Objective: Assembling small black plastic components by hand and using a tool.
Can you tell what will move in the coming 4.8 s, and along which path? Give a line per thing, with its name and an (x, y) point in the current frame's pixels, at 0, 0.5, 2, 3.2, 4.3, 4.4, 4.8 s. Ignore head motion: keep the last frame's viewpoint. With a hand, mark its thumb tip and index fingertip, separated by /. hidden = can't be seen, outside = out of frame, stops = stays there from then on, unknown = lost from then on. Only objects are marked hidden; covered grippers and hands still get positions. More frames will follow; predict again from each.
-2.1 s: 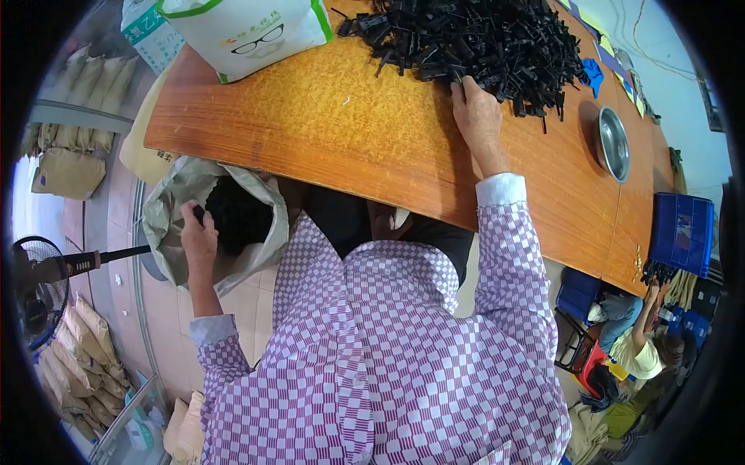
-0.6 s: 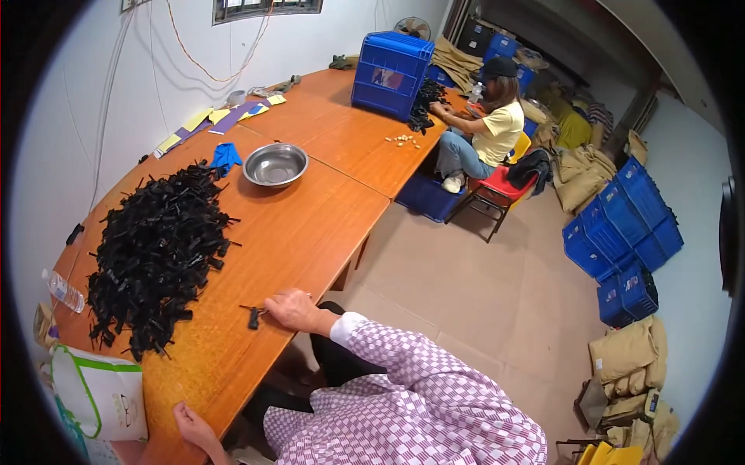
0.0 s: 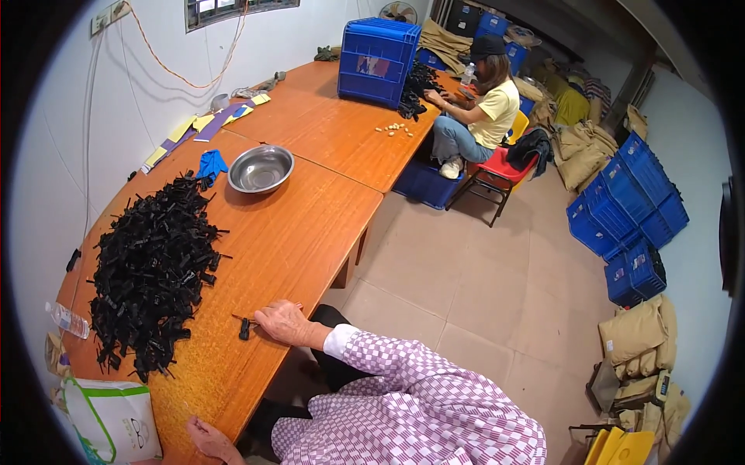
small black plastic part: (244, 329) (245, 328) (247, 322) (241, 305) (254, 297) stops
left hand: (197, 422)/(193, 419) (198, 423)/(194, 421) (197, 423)/(193, 421) (72, 331)/(69, 328) (177, 376)/(176, 369) stops

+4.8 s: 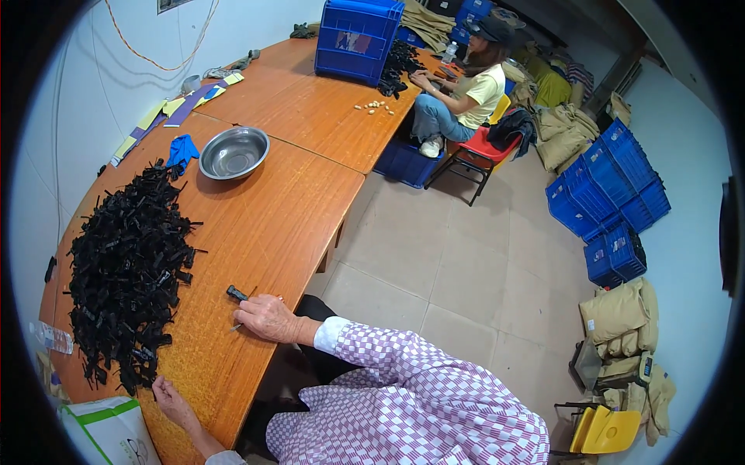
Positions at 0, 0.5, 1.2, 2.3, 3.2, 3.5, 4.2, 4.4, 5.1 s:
small knife with red handle: (237, 325) (237, 326) (238, 326) (253, 314) (258, 341) (261, 353) (259, 388) (262, 385) (289, 417)
small black plastic part: (236, 293) (237, 295) (241, 294) (231, 296) (231, 292) (217, 365) (251, 405) (254, 399) (247, 413)
left hand: (163, 384)/(161, 378) (163, 385)/(161, 379) (165, 383)/(163, 378) (185, 374)/(183, 367) (189, 378)/(183, 371) (235, 378)/(202, 365) (265, 410)/(242, 398) (262, 403)/(241, 390) (259, 419)/(234, 409)
right hand: (245, 323)/(243, 317) (245, 323)/(242, 316) (246, 323)/(246, 317) (263, 311)/(248, 304) (257, 311)/(249, 310) (242, 363)/(239, 363) (252, 405)/(245, 399) (252, 397)/(245, 394) (260, 414)/(244, 414)

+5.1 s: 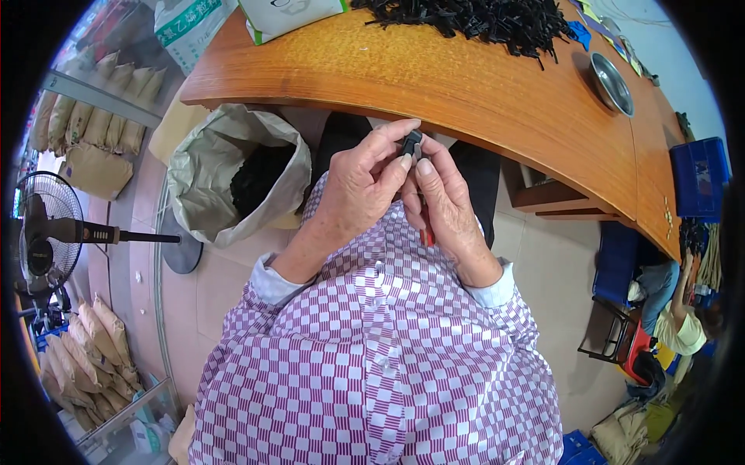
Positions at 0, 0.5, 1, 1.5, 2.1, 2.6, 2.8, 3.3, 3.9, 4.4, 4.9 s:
small knife with red handle: (424, 205) (417, 198) (413, 203) (439, 188) (439, 191) (435, 182) (433, 179) (430, 173) (400, 183) (403, 179) (391, 175)
small black plastic part: (411, 143) (410, 140) (406, 145) (383, 152) (410, 180) (407, 186) (409, 181) (407, 175) (379, 160) (388, 166) (378, 167)
left hand: (401, 162)/(410, 124) (398, 154)/(411, 123) (389, 160)/(404, 137) (375, 150)/(383, 124) (403, 187)/(414, 159) (410, 199)/(415, 170) (415, 195)/(418, 169) (410, 186)/(411, 160) (385, 170)/(384, 149) (391, 180)/(393, 161) (381, 176)/(380, 161)
right hand: (424, 160)/(404, 140) (418, 157)/(399, 142) (409, 158)/(390, 149) (422, 165)/(411, 157) (420, 175)/(416, 178) (415, 187)/(417, 193) (420, 178)/(419, 185) (416, 170)/(416, 176) (408, 172)/(391, 176) (406, 179)/(394, 184) (393, 177)/(387, 178)

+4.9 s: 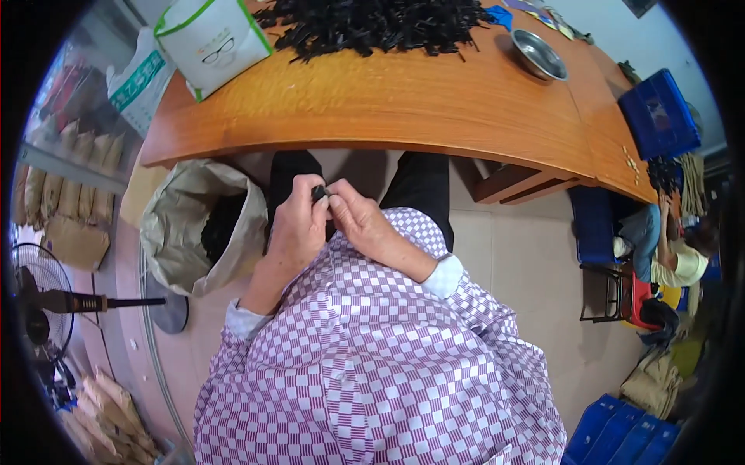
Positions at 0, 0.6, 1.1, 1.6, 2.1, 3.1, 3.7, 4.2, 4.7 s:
small knife with red handle: (333, 198) hidden hidden hidden hidden hidden hidden hidden (466, 62)
small black plastic part: (319, 193) (336, 216) (333, 214) (329, 200) (337, 206) (335, 204) hidden hidden hidden
left hand: (324, 201)/(320, 187) (338, 201)/(338, 203) (337, 198)/(337, 196) (339, 208)/(336, 192) (346, 213)/(345, 204) (345, 213)/(343, 206) (341, 205)/(343, 213) (344, 218)/(348, 218) (352, 208)/(359, 209)
right hand: (334, 199)/(330, 202) (420, 120)/(430, 127) (419, 120)/(426, 122) (416, 111)/(429, 119) (427, 109)/(437, 117) (426, 107)/(435, 114) (423, 78)/(441, 82) (411, 51)/(426, 50) (448, 24)/(447, 37)

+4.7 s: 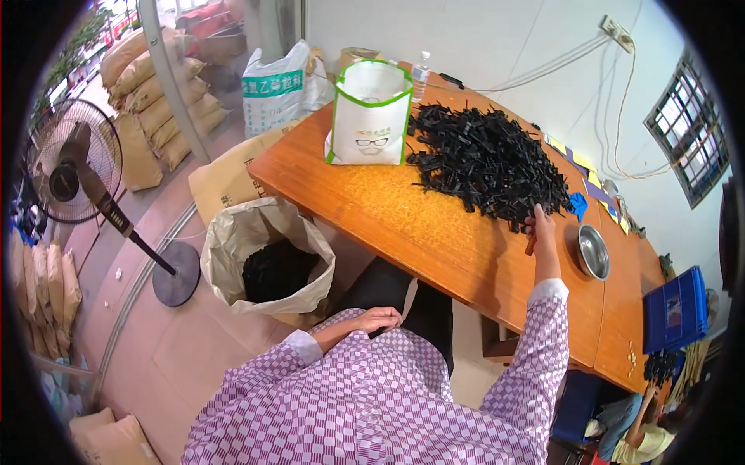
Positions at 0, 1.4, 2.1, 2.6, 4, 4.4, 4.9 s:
small knife with red handle: (532, 241) (429, 312) (412, 321) (415, 319) (408, 344) (415, 342) (419, 341)
small black plastic part: (530, 213) (405, 292) (407, 298) (406, 301) (413, 306) (401, 295) (406, 314)
left hand: (396, 318)/(400, 321) (401, 301)/(405, 288) (401, 311)/(410, 288) (400, 312)/(412, 290) (400, 317)/(416, 301) (397, 304)/(404, 281) (399, 312)/(412, 296)
right hand: (534, 204)/(528, 214) (427, 308)/(416, 306) (411, 317)/(404, 315) (416, 317)/(405, 316) (413, 319)/(405, 300) (418, 317)/(411, 303) (416, 322)/(414, 313)

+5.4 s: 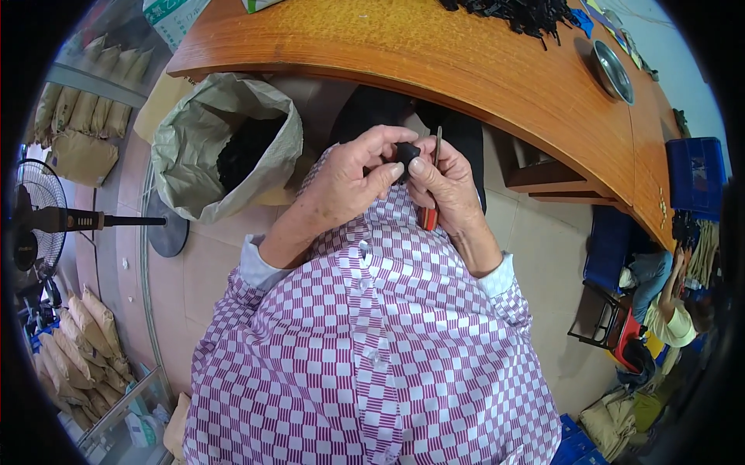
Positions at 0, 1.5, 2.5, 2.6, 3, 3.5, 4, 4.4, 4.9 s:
small knife with red handle: (432, 181) (368, 156) (531, 36) (529, 33) (477, 58) (453, 107) (433, 81) (429, 89) (446, 111)
small black plastic part: (405, 159) (337, 145) (282, 109) hidden hidden hidden hidden hidden hidden
small black plastic part: hidden hidden (509, 11) (506, 12) (436, 11) (436, 45) (419, 68) (424, 79) (429, 78)
left hand: (399, 172)/(410, 138) (336, 147)/(333, 129) (280, 96)/(282, 87) (307, 81)/(310, 69) (437, 13)/(429, 5) (429, 31)/(431, 25) (423, 77)/(426, 54) (421, 92)/(433, 66) (422, 86)/(434, 61)
right hand: (412, 160)/(412, 155) (376, 158)/(370, 159) (528, 8)/(524, 12) (531, 6)/(527, 9) (481, 28)/(476, 30) (455, 82)/(447, 82) (440, 69)/(422, 70) (434, 81)/(420, 77) (441, 83)/(421, 85)

